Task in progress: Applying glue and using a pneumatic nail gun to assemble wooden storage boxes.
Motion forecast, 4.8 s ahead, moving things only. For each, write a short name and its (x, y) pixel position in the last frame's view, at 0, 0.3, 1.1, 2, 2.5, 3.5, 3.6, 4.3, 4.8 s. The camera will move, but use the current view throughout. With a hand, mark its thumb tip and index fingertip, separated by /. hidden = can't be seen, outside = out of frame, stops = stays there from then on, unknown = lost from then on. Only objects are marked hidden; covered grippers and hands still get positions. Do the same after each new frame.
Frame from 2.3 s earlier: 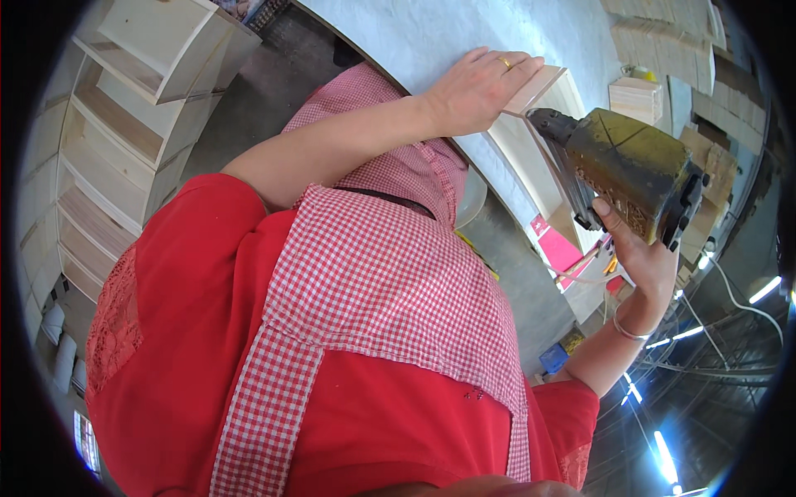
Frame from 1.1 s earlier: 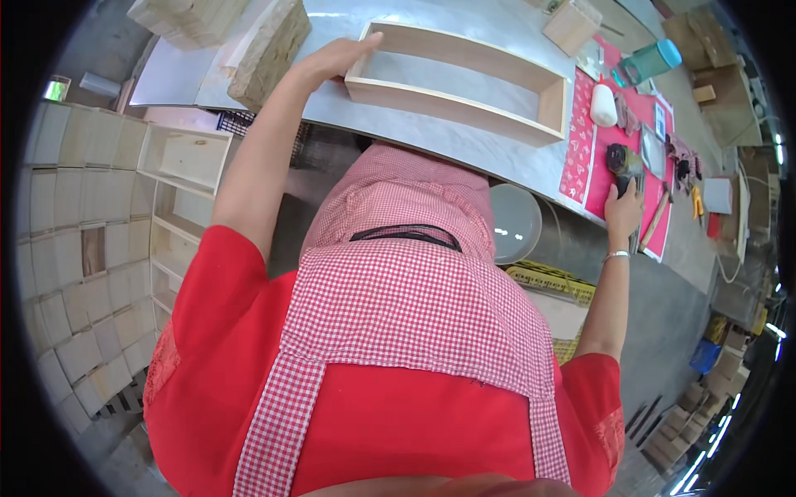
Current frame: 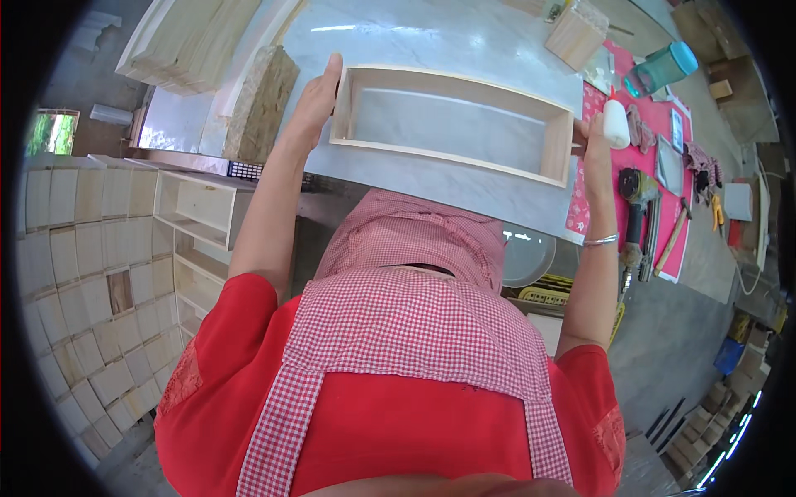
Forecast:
white glue bottle with red nozzle: (616, 123) (618, 119) (456, 127) (422, 94) (429, 61) (576, 110) (598, 126) (628, 158) (628, 209)
left hand: (334, 56)/(350, 75) (320, 109)/(317, 99) (322, 111)/(322, 102) (330, 116)/(323, 108) (330, 117)/(323, 108) (323, 115)/(317, 107) (320, 115)/(316, 108) stops
right hand: (594, 114)/(572, 119) (604, 125)/(629, 124) (476, 124)/(499, 100) (430, 89)/(457, 71) (432, 58)/(462, 47) (582, 106)/(605, 105) (604, 120)/(624, 121) (634, 152)/(649, 158) (636, 205)/(655, 204)

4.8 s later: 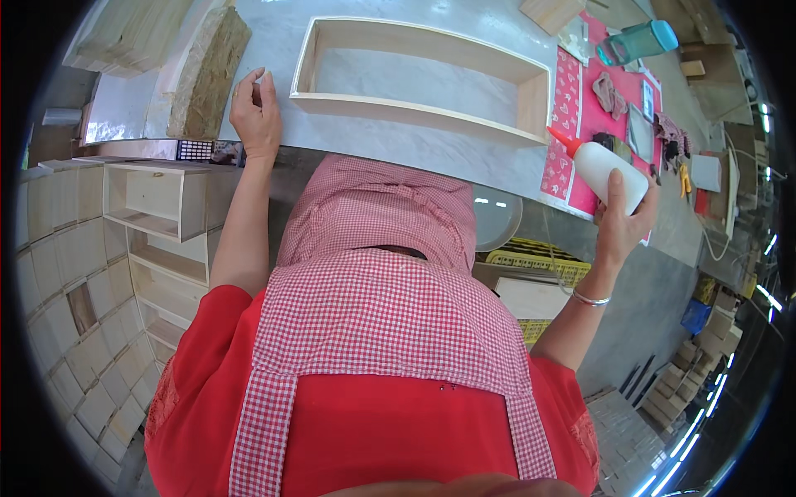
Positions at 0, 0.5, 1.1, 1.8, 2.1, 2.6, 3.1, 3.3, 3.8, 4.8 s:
white glue bottle with red nozzle: (607, 174) (396, 136) (298, 128) (516, 166) (579, 189) (606, 185) (599, 84) (598, 91) (593, 88) (584, 84)
thin plywood bottom panel: (532, 298) (532, 298) (532, 298) (532, 298) (532, 298) (532, 298) (532, 298) (532, 298) (523, 298) (614, 319)
left hand: (269, 76)/(262, 71) (278, 81)/(271, 70) (286, 81)/(278, 73) (278, 80)/(271, 74) (272, 81)/(265, 74) (268, 80)/(260, 72) (248, 94)/(248, 79) (244, 89)/(248, 70) (236, 74)/(232, 62) (258, 90)/(259, 87)
right hand: (616, 171)/(633, 171) (495, 116)/(518, 102) (411, 90)/(446, 70) (557, 149)/(579, 145) (598, 177)/(611, 177) (614, 179)/(624, 181) (575, 83)/(601, 98) (577, 86)/(593, 94) (519, 295)/(520, 316) (589, 303)/(581, 307)

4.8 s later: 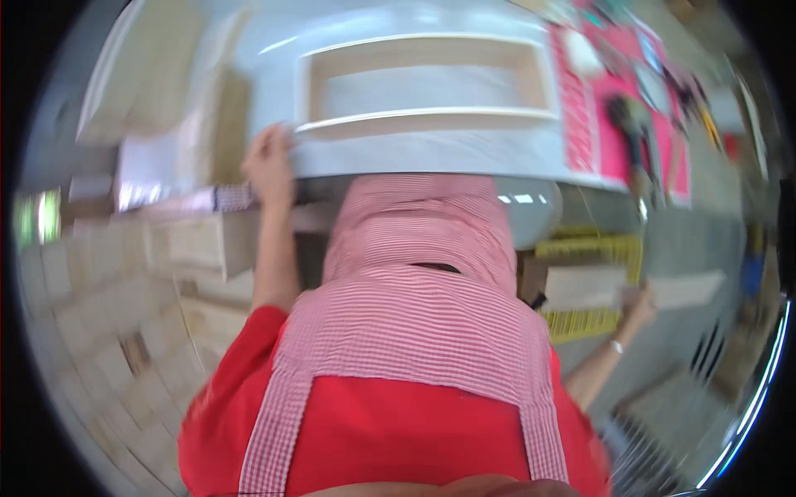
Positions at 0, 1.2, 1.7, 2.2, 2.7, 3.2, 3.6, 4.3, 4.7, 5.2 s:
rectangular wooden box frame: (425, 84) (409, 114) (417, 122) (424, 122) (432, 123) (441, 122) (441, 122) (451, 121) (444, 125) (440, 124)
yellow pneumatic nail gun: (633, 137) (633, 137) (633, 137) (633, 137) (633, 137) (633, 137) (633, 125) (648, 144) (633, 139) (630, 130)
thin plywood bottom panel: (672, 292) (399, 78) (412, 79) (421, 78) (431, 78) (425, 76) (425, 76) (405, 81) (397, 84) (392, 81)
left hand: (278, 131)/(279, 127) (312, 132)/(301, 122) (309, 134)/(298, 125) unknown
right hand: (645, 279)/(638, 286) (514, 107)/(468, 33) (509, 108)/(466, 38) (569, 102)/(569, 86) (558, 125)/(563, 124) (568, 134)/(575, 128) (623, 147)/(648, 129) (635, 155)/(642, 159) (618, 161)/(629, 153) (616, 153)/(627, 148)

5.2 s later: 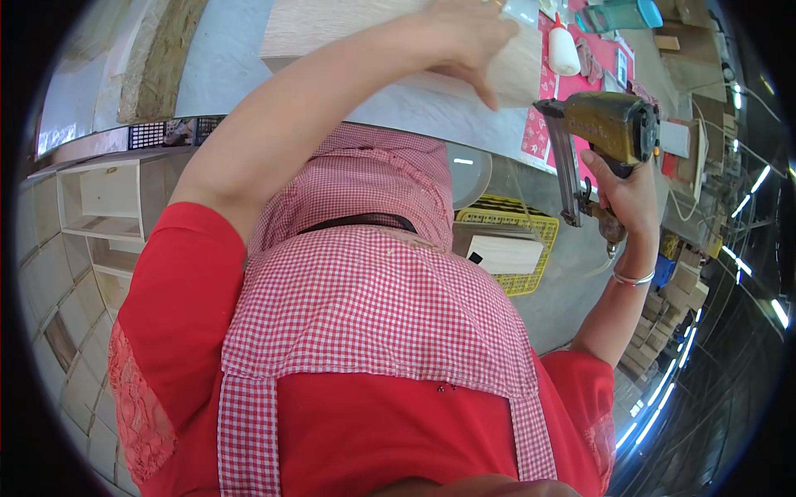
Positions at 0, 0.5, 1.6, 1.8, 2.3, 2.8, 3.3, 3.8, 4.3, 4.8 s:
rectangular wooden box frame: (429, 82) (415, 84) (399, 73) (386, 76) (348, 72) (363, 23) (415, 36) (410, 69) (412, 75) (412, 79)
yellow pneumatic nail gun: (601, 137) (577, 125) (568, 97) (556, 79) (538, 58) (584, 97) (604, 179) (569, 183) (586, 171) (578, 162)
thin plywood bottom panel: (392, 22) (436, 39) (430, 19) outside outside outside (456, 18) (456, 56) (459, 58) (460, 68)
left hand: (476, 94)/(488, 25) (356, 62)/(364, 2) (356, 55)/outside (372, 56)/outside (364, 52)/outside (352, 115)/(288, 11) outside outside outside outside
right hand: (583, 152)/(592, 150) (560, 137)/(568, 140) (547, 129)/(558, 124) (529, 124)/(543, 114) (513, 121)/(528, 102) (543, 143)/(556, 106) (584, 194)/(598, 178) (543, 202)/(560, 178) (557, 194)/(573, 169) (558, 185)/(565, 170)

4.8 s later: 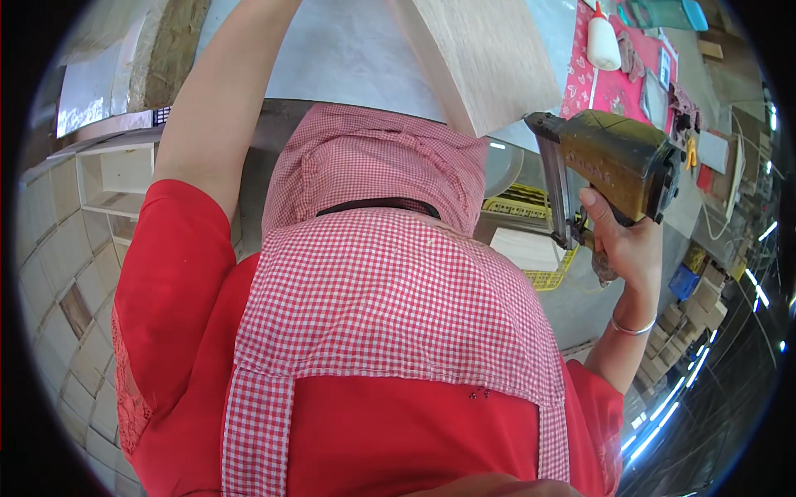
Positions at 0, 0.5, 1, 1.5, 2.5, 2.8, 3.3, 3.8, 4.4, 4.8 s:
rectangular wooden box frame: (435, 62) (452, 75) (453, 62) (453, 67) (456, 77) (457, 80) (418, 69) (448, 49) (449, 40) (456, 35)
yellow pneumatic nail gun: (606, 171) (616, 192) (635, 189) (637, 170) (589, 131) (585, 126) (596, 127) (544, 79) (553, 89) (558, 65)
thin plywood bottom panel: (488, 52) (500, 57) (438, 8) (438, 17) (480, 25) (486, 27) (430, 17) (473, 9) (491, 4) (488, 0)
left hand: outside (437, 6)/outside (533, 93)/(550, 19) (535, 87)/(541, 12) (425, 60)/outside (433, 54)/outside (351, 64)/outside (412, 68)/outside (424, 60)/outside (431, 67)/outside
right hand: (583, 191)/(593, 174) (591, 204)/(602, 191) (612, 193)/(619, 191) (619, 176)/(623, 179) (562, 153)/(574, 149) (552, 156)/(570, 147) (566, 144)/(577, 142) (516, 130)/(540, 105) (511, 128)/(532, 110) (517, 115)/(542, 98)

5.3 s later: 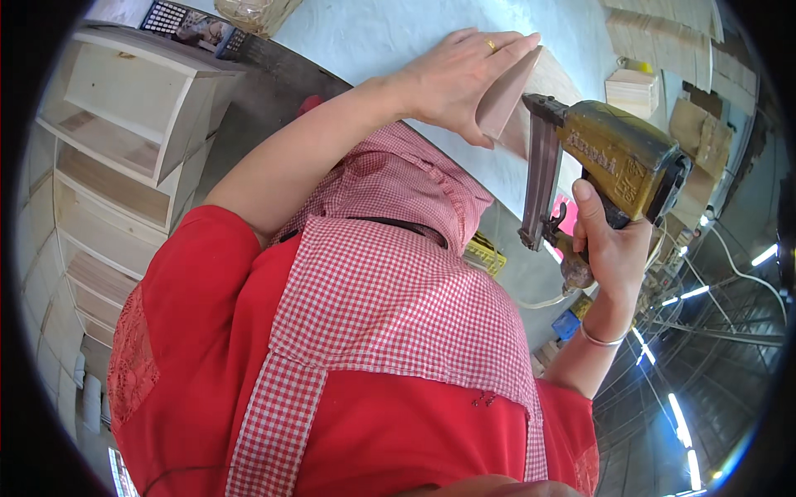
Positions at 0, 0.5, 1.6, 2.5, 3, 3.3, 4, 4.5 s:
rectangular wooden box frame: (519, 104) (519, 113) outside (95, 178) (110, 144) (96, 162) hidden hidden
yellow pneumatic nail gun: (609, 164) (627, 179) (584, 192) (593, 195) stops
thin plywood bottom panel: (547, 93) (539, 107) outside (92, 174) (109, 138) (101, 161) hidden hidden
right hand: (579, 182)/(583, 176) (603, 188)/(604, 189) (572, 192)/(586, 195) (553, 128)/(534, 152) (539, 120)/(525, 145) (509, 122)/(500, 138) (576, 93)/(595, 98) (583, 41)/(610, 79)

